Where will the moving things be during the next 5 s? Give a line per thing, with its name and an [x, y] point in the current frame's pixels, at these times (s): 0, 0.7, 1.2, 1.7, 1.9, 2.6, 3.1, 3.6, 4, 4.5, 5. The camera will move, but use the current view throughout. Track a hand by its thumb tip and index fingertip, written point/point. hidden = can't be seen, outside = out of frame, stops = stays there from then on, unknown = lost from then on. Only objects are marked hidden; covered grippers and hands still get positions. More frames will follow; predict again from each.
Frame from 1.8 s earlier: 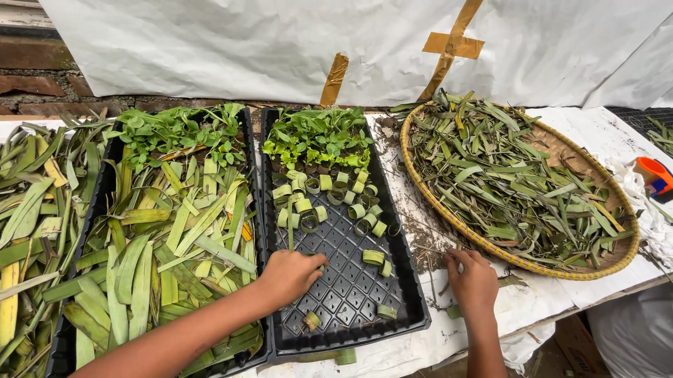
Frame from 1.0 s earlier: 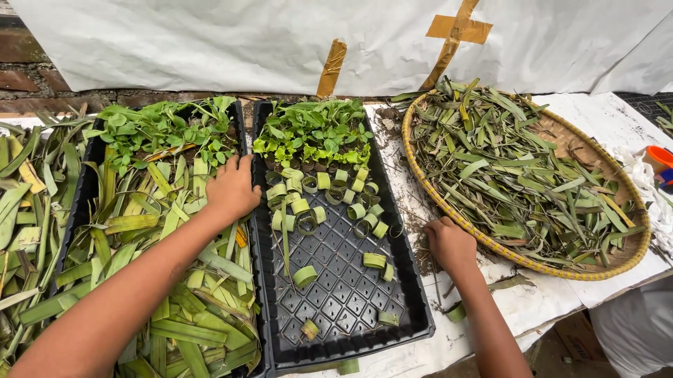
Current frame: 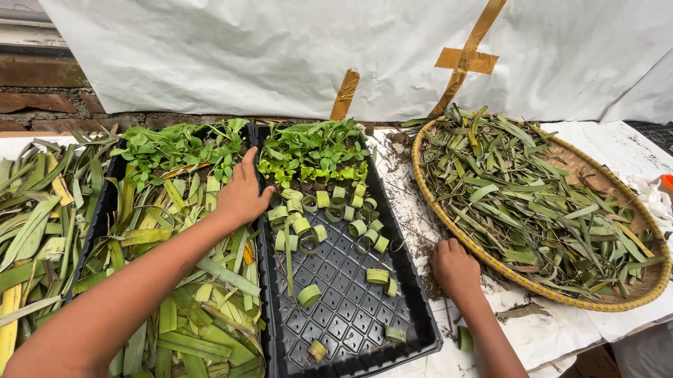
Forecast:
pale green leaf strip: [228, 276] [228, 276] [228, 276] [228, 276] [228, 276] [227, 274] [226, 273] [230, 287] [231, 273] [223, 285] [232, 298]
left hand: [270, 187]/[253, 149] [212, 251]/[218, 237] [212, 251]/[218, 236] [213, 250]/[218, 236] [226, 257]/[229, 242] [215, 250]/[222, 241] [229, 287]/[230, 257] [218, 291]/[223, 277] [211, 267]/[211, 251] [210, 270]/[212, 251] [229, 308]/[242, 288]
right hand: [434, 253]/[440, 251] [440, 246]/[439, 237] [441, 264]/[432, 258] [438, 243]/[434, 242] [427, 236]/[427, 237] [250, 310]/[255, 298] [244, 334]/[263, 320] [238, 299]/[259, 315] [243, 288]/[239, 268] [239, 327]/[240, 315] [242, 296]/[247, 301]

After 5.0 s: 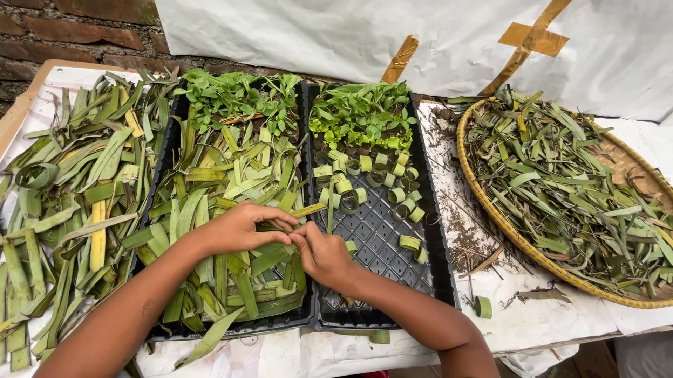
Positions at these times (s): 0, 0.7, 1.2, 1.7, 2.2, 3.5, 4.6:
pale green leaf strip: [290, 233] [291, 231] [281, 224] [292, 211] [279, 203] [299, 222] [303, 223]
left hand: [289, 241]/[298, 227] [281, 243]/[281, 241] [260, 200]/[274, 199] [277, 233]/[294, 192] [278, 214]/[289, 186] [295, 235]/[308, 205] [294, 225]/[294, 193]
right hand: [294, 235]/[298, 240] [334, 191]/[329, 203] [291, 258]/[296, 256] [329, 206]/[332, 207] [301, 220]/[303, 236] [304, 224]/[306, 221] [311, 216]/[306, 217]

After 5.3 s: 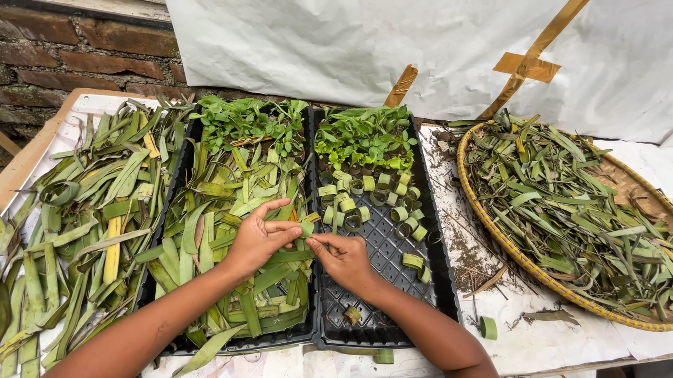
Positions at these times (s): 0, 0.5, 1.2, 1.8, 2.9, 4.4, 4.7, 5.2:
pale green leaf strip: [306, 228] [307, 226] [312, 236] [316, 234] [310, 235] [361, 192] [361, 186] [362, 198]
left hand: [299, 235]/[289, 201] [301, 242]/[300, 220] [303, 241]/[294, 229] [304, 246]/[296, 201] [309, 240]/[302, 214] [356, 188]/[356, 176] [355, 185]/[356, 175] [360, 191]/[354, 179]
right hand: [310, 240]/[308, 236] [314, 240]/[311, 234] [317, 230]/[318, 234] [313, 240]/[318, 245] [313, 248]/[317, 237] [387, 191]/[386, 179] [381, 183]/[373, 178] [383, 185]/[376, 179]

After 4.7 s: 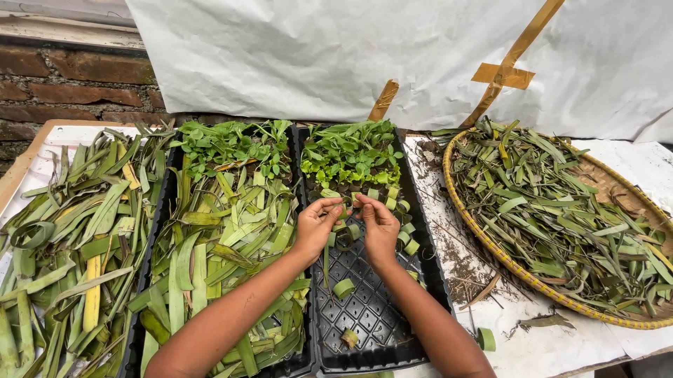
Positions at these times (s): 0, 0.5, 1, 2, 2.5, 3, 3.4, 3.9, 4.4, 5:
pale green leaf strip: [348, 206] [349, 217] [356, 227] [339, 222] [338, 205] [341, 206] [341, 209] [341, 209] [339, 213] [341, 220]
left hand: [342, 206]/[342, 195] [347, 211]/[341, 198] [356, 221]/[345, 201] [343, 206]/[323, 204] [341, 203]/[320, 210] [344, 206]/[327, 207] stops
right hand: [368, 202]/[360, 198] [370, 204]/[363, 198] [364, 205]/[377, 186] [360, 209]/[353, 207] [338, 220]/[345, 203] [341, 220]/[346, 202] [341, 220]/[348, 205] [356, 218]/[352, 213] [351, 212]/[347, 206] [350, 214]/[351, 213]

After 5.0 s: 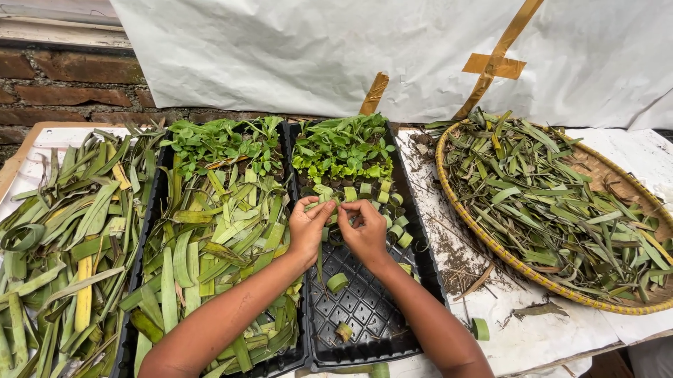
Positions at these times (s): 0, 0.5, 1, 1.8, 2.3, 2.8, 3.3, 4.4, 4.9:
pale green leaf strip: [332, 214] [334, 215] [336, 205] [336, 200] [334, 207] [334, 204] [335, 207] [335, 214] [336, 215]
left hand: [333, 202]/[319, 199] [336, 204]/[323, 201] [334, 209]/[324, 194] [333, 210]/[321, 199] [331, 208]/[303, 193] [332, 208]/[309, 193] [336, 212]/[319, 195] [334, 218]/[332, 211] [337, 221]/[335, 215]
right hand: [341, 208]/[342, 207] [342, 209]/[341, 210] [341, 208]/[341, 210] [345, 205]/[346, 194] [346, 203]/[342, 202] [349, 204]/[345, 201] [345, 218]/[347, 217] [341, 223]/[345, 226] [340, 227]/[344, 228]

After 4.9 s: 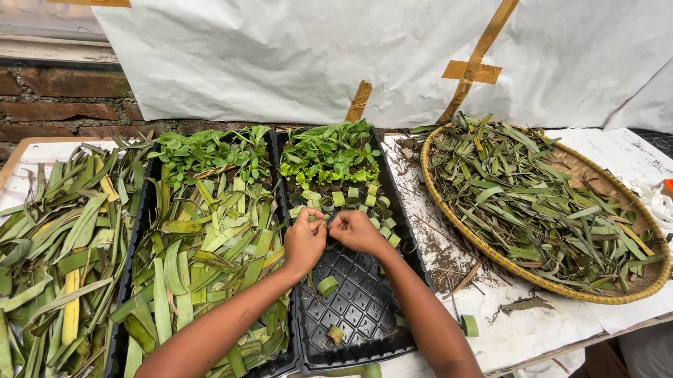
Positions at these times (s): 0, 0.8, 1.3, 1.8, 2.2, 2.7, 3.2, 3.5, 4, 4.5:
left hand: [324, 225]/[322, 219] [325, 227]/[324, 223] [327, 220]/[321, 212] [324, 215]/[305, 205] [322, 218]/[306, 207] [324, 216]/[308, 207] [324, 219]/[311, 208] [326, 218]/[312, 212] stops
right hand: [328, 232]/[333, 232] [328, 229]/[337, 235] [333, 224]/[337, 225] [337, 213]/[334, 214] [334, 212]/[335, 215] [336, 209]/[335, 213] [336, 209]/[335, 213] [335, 210]/[335, 215] [336, 211]/[335, 218] [338, 207]/[338, 219]

